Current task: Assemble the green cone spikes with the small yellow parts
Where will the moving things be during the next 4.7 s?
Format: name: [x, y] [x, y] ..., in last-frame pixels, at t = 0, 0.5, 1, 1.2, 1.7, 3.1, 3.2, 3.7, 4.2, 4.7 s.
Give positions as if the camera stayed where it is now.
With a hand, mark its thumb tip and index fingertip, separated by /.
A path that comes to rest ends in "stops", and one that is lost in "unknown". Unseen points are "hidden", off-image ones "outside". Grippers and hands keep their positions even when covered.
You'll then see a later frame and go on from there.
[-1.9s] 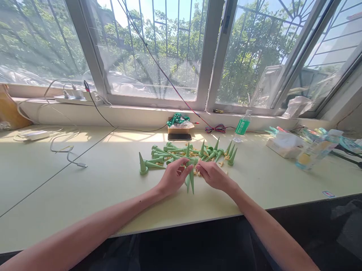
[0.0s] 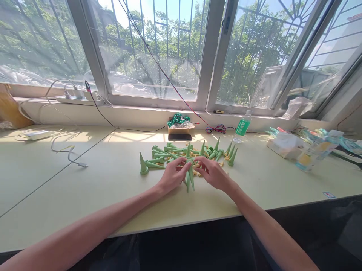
green cone spike: [191, 173] [191, 174] [192, 175] [193, 175] [192, 171] [189, 169] [189, 167] [189, 156] [188, 160] [190, 163]
left hand: [192, 163]/[189, 168] [192, 164]/[190, 169] [193, 166]/[191, 166] [194, 169]/[191, 165] [194, 171]/[192, 165] [195, 172]/[191, 162] [195, 169]/[191, 159] [195, 162]/[189, 153] [195, 164]/[190, 155] [194, 163]/[193, 155]
right hand: [197, 169]/[194, 163] [196, 168]/[195, 166] [197, 167]/[200, 175] [198, 167]/[202, 174] [198, 166]/[202, 174] [194, 171]/[200, 174] [195, 168]/[200, 171] [195, 165]/[192, 156] [197, 164]/[193, 161] [196, 166]/[194, 163]

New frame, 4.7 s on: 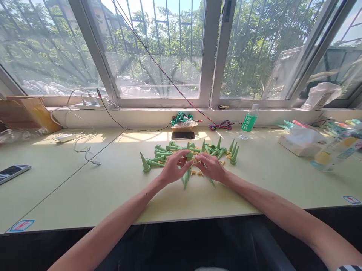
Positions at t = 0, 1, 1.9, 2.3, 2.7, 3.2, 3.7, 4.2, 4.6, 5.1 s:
green cone spike: [189, 162] [194, 166] [192, 165] [192, 165] [192, 166] [192, 166] [193, 166] [197, 163] [198, 157] [195, 162]
left hand: [192, 162]/[192, 154] [195, 167]/[197, 158] [194, 164]/[195, 161] [193, 161]/[192, 160] [195, 164]/[193, 162] [194, 163]/[192, 162] [194, 163]/[192, 158] [195, 166]/[196, 162] [193, 159]/[192, 159] [192, 157]/[195, 173]
right hand: [196, 164]/[194, 161] [200, 160]/[207, 168] [198, 158]/[200, 165] [198, 164]/[195, 160] [198, 163]/[200, 170] [198, 160]/[202, 171] [198, 163]/[199, 167] [202, 156]/[207, 170] [205, 154]/[206, 164] [202, 160]/[205, 170]

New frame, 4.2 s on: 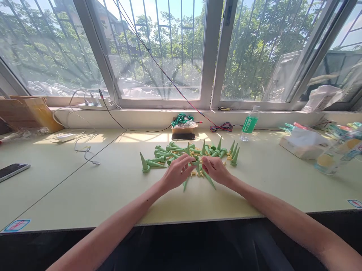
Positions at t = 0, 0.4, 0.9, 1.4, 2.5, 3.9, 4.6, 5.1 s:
left hand: [195, 167]/[196, 163] [193, 159]/[192, 160] [192, 158]/[195, 174] [197, 169]/[202, 162] [199, 168]/[197, 163] [198, 169]/[198, 161] [196, 163]/[193, 172] [198, 167]/[196, 158]

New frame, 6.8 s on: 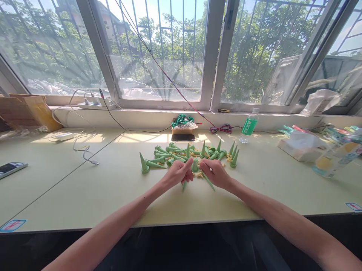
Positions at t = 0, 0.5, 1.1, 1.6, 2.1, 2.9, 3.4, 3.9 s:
green cone spike: [195, 166] [196, 168] [197, 159] [194, 163] [197, 165] [198, 158] [195, 168] [195, 165]
left hand: [193, 159]/[192, 182] [197, 168]/[190, 177] [198, 167]/[195, 162] [191, 156]/[196, 178] [197, 168]/[195, 174] [191, 157]/[192, 171] [197, 165]/[191, 178] [198, 168]/[194, 164]

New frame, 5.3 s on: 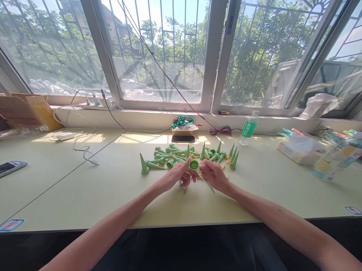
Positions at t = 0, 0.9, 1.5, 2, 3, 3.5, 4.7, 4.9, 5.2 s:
green cone spike: [194, 165] [196, 165] [193, 168] [199, 161] [198, 168] [201, 161] [198, 163] [199, 162] [197, 167]
left hand: [191, 159]/[198, 180] [199, 173]/[201, 166] [196, 171]/[203, 161] [195, 162]/[192, 167] [199, 174]/[201, 167] [196, 163]/[195, 164] [199, 170]/[200, 162] [195, 161]/[193, 169] [197, 162]/[196, 180]
right hand: [201, 165]/[205, 174] [201, 162]/[208, 176] [199, 165]/[205, 174] [204, 159]/[206, 169] [202, 161]/[207, 176] [207, 158]/[207, 170] [203, 159]/[205, 173] [204, 159]/[207, 171] [202, 163]/[206, 173]

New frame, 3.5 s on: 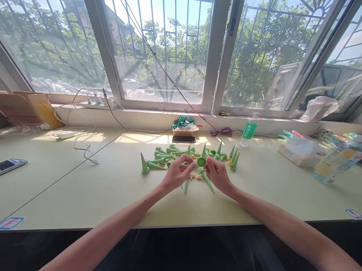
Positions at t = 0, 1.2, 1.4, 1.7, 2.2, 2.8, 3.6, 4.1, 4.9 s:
green cone spike: [201, 162] [199, 163] [200, 162] [198, 168] [198, 169] [198, 164] [197, 162] [197, 164] [194, 168]
left hand: [196, 164]/[195, 164] [199, 171]/[200, 163] [196, 162]/[194, 169] [197, 163]/[196, 181] [199, 174]/[198, 165] [192, 157]/[194, 177] [199, 171]/[202, 166] [198, 170]/[201, 165] [198, 172]/[200, 168]
right hand: [208, 159]/[208, 171] [203, 160]/[206, 173] [205, 159]/[207, 172] [202, 163]/[206, 174] [204, 161]/[208, 176] [204, 162]/[207, 174] [201, 163]/[207, 175] stops

